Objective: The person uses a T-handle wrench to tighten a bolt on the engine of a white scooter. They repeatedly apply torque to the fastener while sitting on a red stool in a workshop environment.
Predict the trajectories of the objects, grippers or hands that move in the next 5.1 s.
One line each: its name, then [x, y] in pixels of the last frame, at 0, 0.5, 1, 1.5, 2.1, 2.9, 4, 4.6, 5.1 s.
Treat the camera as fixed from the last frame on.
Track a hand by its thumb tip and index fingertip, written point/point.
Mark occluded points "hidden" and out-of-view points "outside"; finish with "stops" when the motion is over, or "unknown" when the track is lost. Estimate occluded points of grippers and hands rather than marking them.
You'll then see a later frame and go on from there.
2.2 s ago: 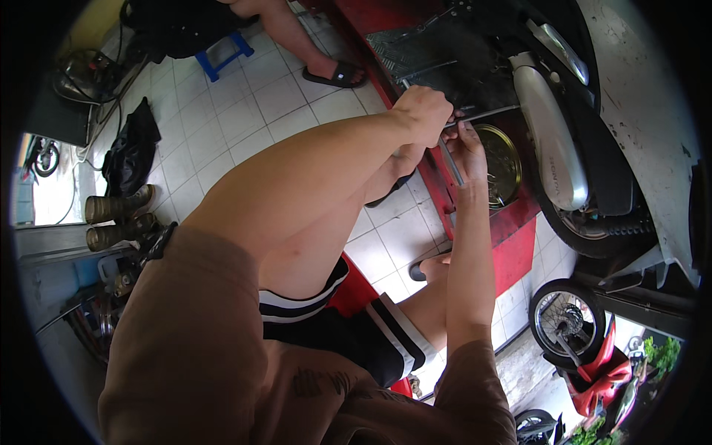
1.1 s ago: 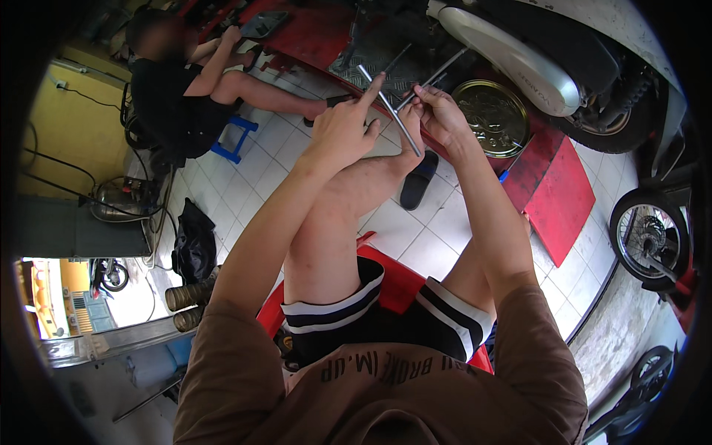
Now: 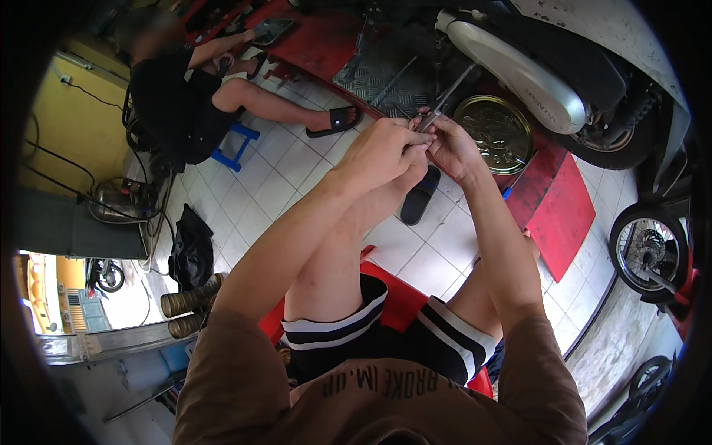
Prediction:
left hand: [416, 147]/[428, 136] [380, 141]/[369, 116] [412, 160]/[410, 112] [416, 163]/[404, 114] [387, 155]/[384, 118] [390, 153]/[384, 111] [400, 177]/[411, 155] [394, 136]/[390, 143] [395, 138]/[391, 99]
right hand: [430, 114]/[422, 111] [421, 120]/[416, 117] [421, 113]/[415, 113] [424, 109]/[417, 109] [424, 102]/[419, 105] [427, 101]/[421, 107] [435, 95]/[427, 98] [419, 105]/[410, 105] [417, 112]/[410, 116]

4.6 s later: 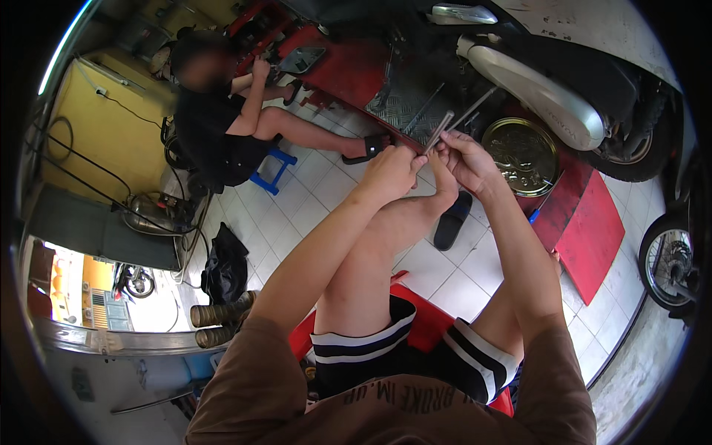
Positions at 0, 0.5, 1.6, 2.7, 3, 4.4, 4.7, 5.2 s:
steel T-handle wrench: [452, 127] [448, 139] [455, 126] [466, 137] [463, 132] [461, 120] [467, 133] [457, 138]
left hand: [420, 163]/[417, 170] [421, 165]/[416, 127] [430, 163]/[416, 168] [433, 161]/[427, 153] [461, 172]/[447, 174] [460, 156]/[453, 133] [464, 172]/[455, 156] [440, 163]/[422, 136]
right hand: [443, 132]/[434, 132] [441, 139]/[434, 143] [448, 132]/[438, 130] [468, 129]/[458, 126] [470, 132]/[461, 129] [471, 126]/[461, 122] [474, 124]/[465, 123] [467, 120]/[458, 121]

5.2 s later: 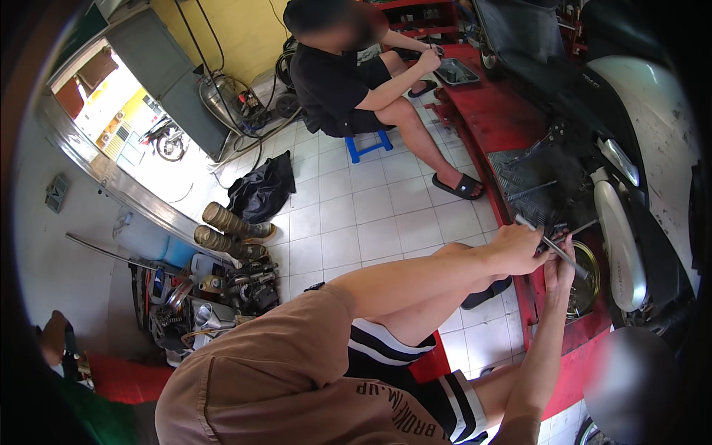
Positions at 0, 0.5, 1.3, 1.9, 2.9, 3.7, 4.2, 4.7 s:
steel T-handle wrench: [560, 241] [545, 267] [561, 319] [562, 319] [567, 247] [559, 237] [548, 232] [549, 230]
left hand: [543, 252]/[544, 223] [553, 221]/[550, 222] [591, 210]/[593, 208] [566, 270]/[567, 271] [559, 284]/[557, 277] [550, 286]/[554, 283] [550, 275]/[551, 268] [547, 273]/[549, 266]
right hand: [571, 233]/[564, 228] [546, 257]/[546, 261] [568, 309]/[562, 313] [567, 310]/[561, 314] [562, 252]/[556, 251] [555, 250]/[552, 249] [553, 242]/[550, 241] [551, 234]/[548, 233]

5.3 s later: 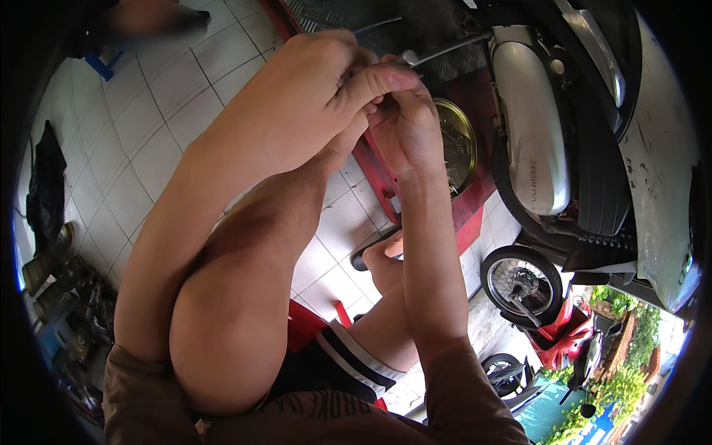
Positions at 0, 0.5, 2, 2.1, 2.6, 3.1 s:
steel T-handle wrench: [414, 61] [386, 52] [397, 62] [398, 62] [426, 66] [410, 62]
left hand: [392, 77]/[369, 89] [297, 6]/[339, 50] [331, 181]/[336, 118] [335, 184]/[349, 126] [385, 202]/[367, 101] [362, 147]/[334, 83]
right hand: [401, 68]/[384, 60] [391, 56]/[370, 49] [393, 55]/[372, 58] [398, 54]/[372, 57] [405, 58]/[381, 57] [404, 58]/[382, 52]

